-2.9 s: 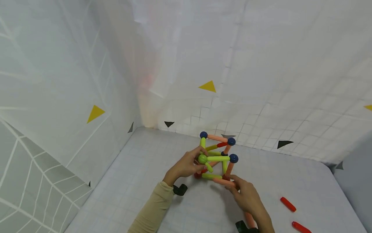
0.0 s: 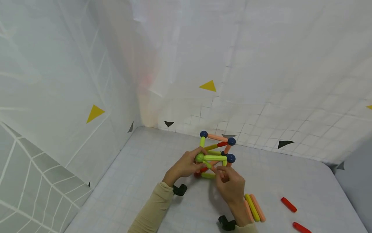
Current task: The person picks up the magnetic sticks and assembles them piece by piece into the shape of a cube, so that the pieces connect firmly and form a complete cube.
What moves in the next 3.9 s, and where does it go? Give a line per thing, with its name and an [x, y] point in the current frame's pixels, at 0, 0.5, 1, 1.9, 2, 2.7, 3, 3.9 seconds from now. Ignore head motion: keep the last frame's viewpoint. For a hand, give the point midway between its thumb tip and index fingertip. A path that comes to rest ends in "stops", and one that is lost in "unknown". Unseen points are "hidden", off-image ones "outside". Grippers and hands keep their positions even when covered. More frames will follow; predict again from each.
long orange magnetic stick: [248, 211] [248, 211] [248, 211] [248, 211] [248, 211] [250, 214] [241, 199] [223, 159]
long yellow magnetic stick: [252, 208] hidden hidden [253, 208] [253, 208] [257, 212] [258, 214] hidden
left hand: [210, 162] [204, 161] [202, 164] [215, 153] [216, 155] [217, 157] stops
right hand: [223, 169] [227, 175] [225, 182] [247, 200] [247, 200] [250, 204] [242, 188] [233, 159]

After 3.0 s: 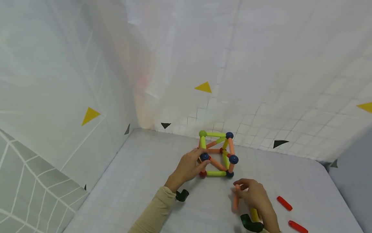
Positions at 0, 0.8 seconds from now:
long orange magnetic stick: [237, 198] [219, 159]
right hand: [238, 188] [229, 159]

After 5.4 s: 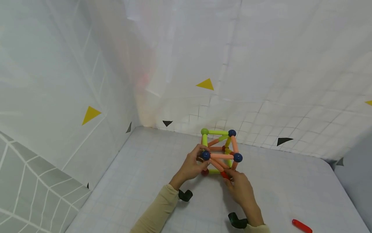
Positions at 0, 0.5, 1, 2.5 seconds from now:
short red magnetic stick: [226, 175] [232, 176] [234, 178] [227, 171]

